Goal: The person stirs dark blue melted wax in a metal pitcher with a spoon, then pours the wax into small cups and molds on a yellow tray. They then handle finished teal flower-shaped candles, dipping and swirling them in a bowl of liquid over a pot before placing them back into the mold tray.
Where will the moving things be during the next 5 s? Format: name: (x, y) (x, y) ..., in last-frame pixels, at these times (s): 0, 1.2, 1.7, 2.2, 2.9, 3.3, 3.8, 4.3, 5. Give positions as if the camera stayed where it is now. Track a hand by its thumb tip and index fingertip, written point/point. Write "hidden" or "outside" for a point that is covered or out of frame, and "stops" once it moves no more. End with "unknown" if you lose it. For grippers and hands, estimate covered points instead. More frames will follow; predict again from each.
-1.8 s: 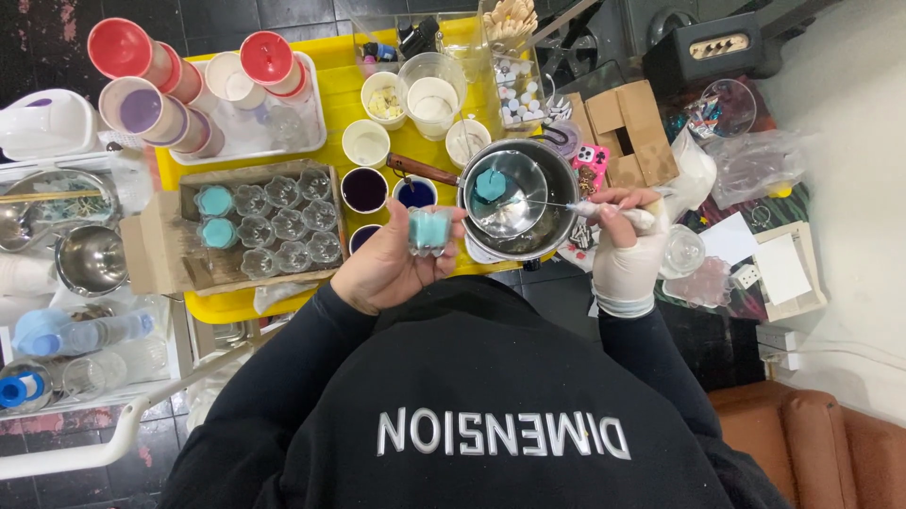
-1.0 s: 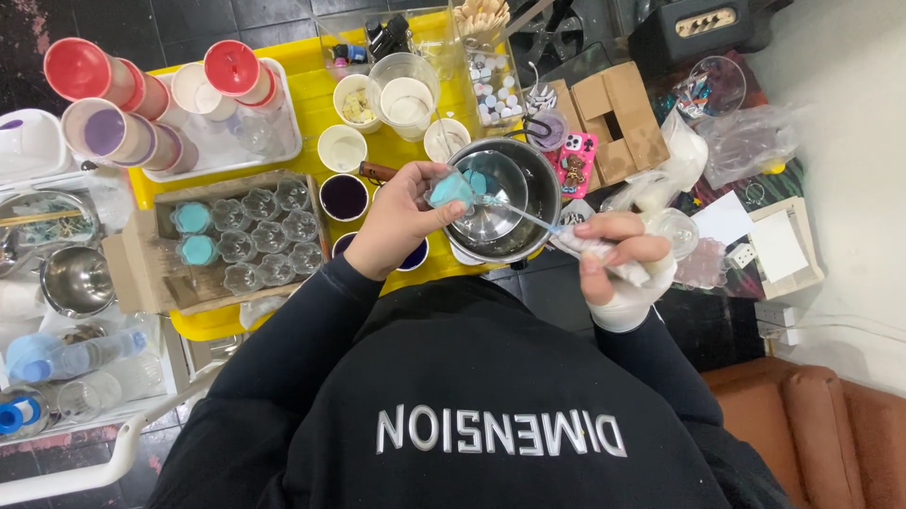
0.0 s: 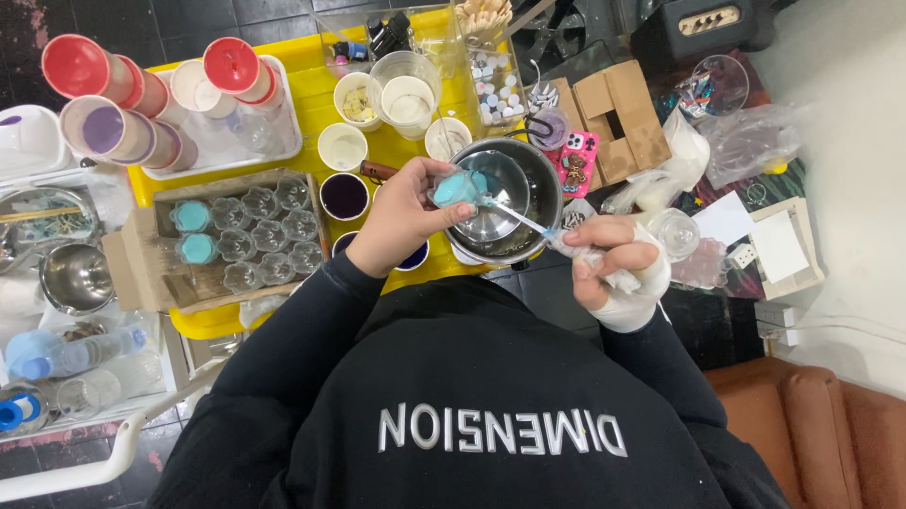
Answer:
small flower-shaped glass with teal wax: (454, 194) (454, 208) (454, 204) (456, 204) (458, 210) (456, 210) (456, 212) (460, 210) (462, 196)
thin metal spatula with tissue-wrapped handle: (559, 240) (567, 247) (561, 248) (562, 249) (564, 242) (561, 246) (555, 251) (555, 260) (565, 221)
left hand: (467, 209)/(455, 173) (459, 236)/(464, 189) (458, 230)/(464, 182) (461, 230)/(468, 183) (463, 233)/(464, 188) (461, 235)/(465, 189) (463, 236)/(464, 193) (469, 234)/(469, 188) (457, 208)/(464, 178)
right hand: (574, 258)/(606, 261) (595, 268)/(631, 268) (576, 266)/(603, 268) (582, 269)/(608, 271) (585, 261)/(620, 263) (576, 266)/(606, 269) (570, 272)/(598, 275) (574, 284)/(597, 281) (587, 232)/(607, 223)

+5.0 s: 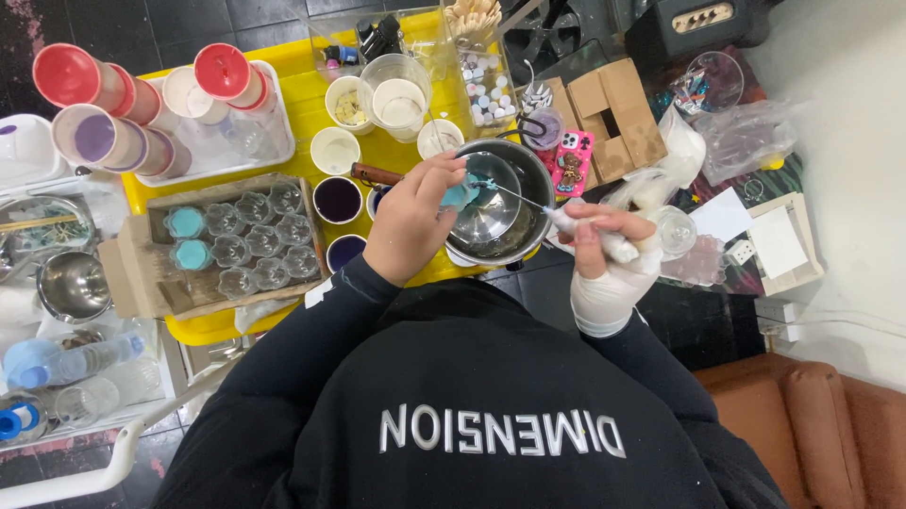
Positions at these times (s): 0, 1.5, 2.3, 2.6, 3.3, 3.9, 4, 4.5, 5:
small flower-shaped glass with teal wax: (456, 194) (454, 194) (455, 193) (458, 203) (445, 242) (444, 249) (446, 250) (446, 256) (451, 256)
thin metal spatula with tissue-wrapped handle: (559, 218) (550, 241) (567, 244) (608, 218) (527, 275) (508, 277) (506, 272) (494, 273) (517, 235)
left hand: (452, 206)/(457, 176) (460, 208)/(456, 174) (457, 207)/(461, 164) (478, 231)/(471, 167) (465, 255)/(462, 219) (464, 260)/(459, 228) (468, 267)/(461, 231) (471, 267)/(462, 233) (471, 271)/(467, 238)
right hand: (582, 228)/(601, 219) (558, 259)/(580, 260) (578, 256)/(603, 258) (647, 231)/(678, 227) (541, 325)/(561, 295) (495, 308)/(521, 284) (487, 297)/(515, 273) (477, 299)/(495, 281) (507, 244)/(522, 225)

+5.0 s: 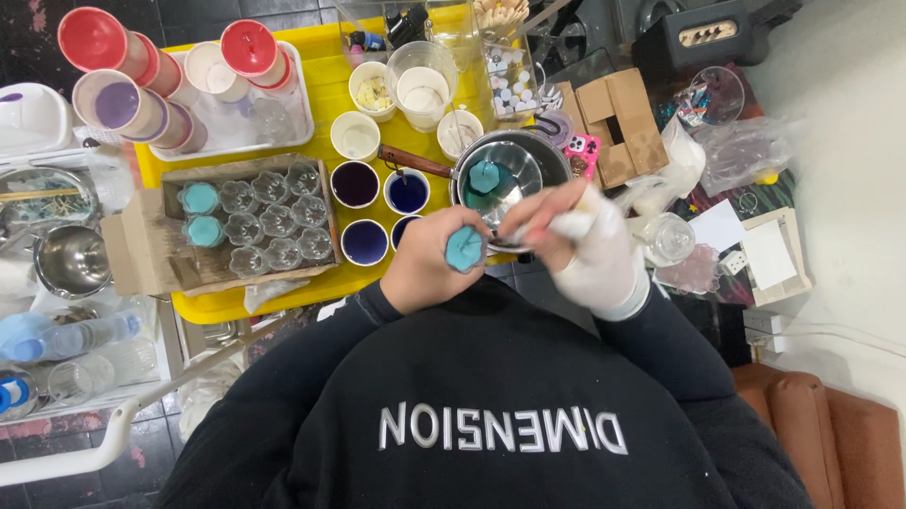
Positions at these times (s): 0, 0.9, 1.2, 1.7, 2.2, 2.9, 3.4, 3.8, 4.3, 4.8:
small flower-shaped glass with teal wax: (464, 249) (493, 183) (485, 182) (481, 185) (481, 206) (475, 217) (479, 227) (487, 227) (490, 179) (487, 186)
thin metal spatula with tissue-wrapped handle: (538, 230) (575, 173) (576, 195) (597, 199) (568, 256) (556, 264) (565, 260) (581, 228) (579, 176) (586, 212)
left hand: (483, 265)/(481, 232) (502, 219)/(491, 162) (491, 216)/(484, 160) (485, 196)/(484, 159) (503, 222)/(499, 184) (493, 231)/(491, 199) (497, 239)/(496, 209) (505, 242)/(502, 210) (497, 208)/(492, 155) (501, 216)/(496, 157)
right hand: (527, 239)/(542, 220) (612, 155)/(612, 154) (598, 190)/(608, 185) (615, 204)/(642, 197) (571, 267)/(606, 281) (554, 266)/(596, 278) (556, 252)/(597, 255) (576, 209)/(608, 214) (603, 154)/(622, 157) (595, 223)/(633, 216)

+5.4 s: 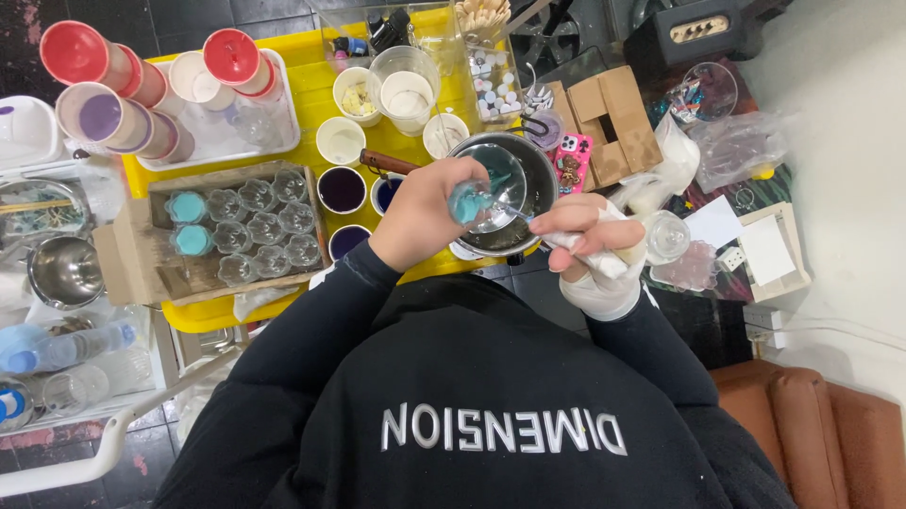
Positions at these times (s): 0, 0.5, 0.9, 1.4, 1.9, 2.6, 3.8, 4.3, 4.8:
small flower-shaped glass with teal wax: (470, 202) (472, 207) (470, 205) (480, 205) (477, 180) (475, 180) (478, 174) (454, 176) (447, 171)
thin metal spatula with tissue-wrapped handle: (552, 236) (548, 226) (543, 221) (544, 215) (557, 189) (523, 246) (550, 240) (555, 215) (565, 198)
left hand: (488, 219)/(483, 187) (465, 215)/(483, 186) (463, 212)/(481, 179) (478, 205)/(487, 184) (467, 177)/(481, 157) (498, 197)/(483, 165) (467, 172)/(492, 156) (437, 166)/(456, 153) (459, 186)/(445, 150)
right hand: (545, 265)/(586, 239) (536, 250)/(577, 229) (530, 246)/(563, 225) (528, 233)/(564, 213) (561, 213)/(589, 189) (513, 257)/(513, 254) (538, 252)/(557, 248) (556, 225)/(571, 223) (568, 217)/(594, 215)

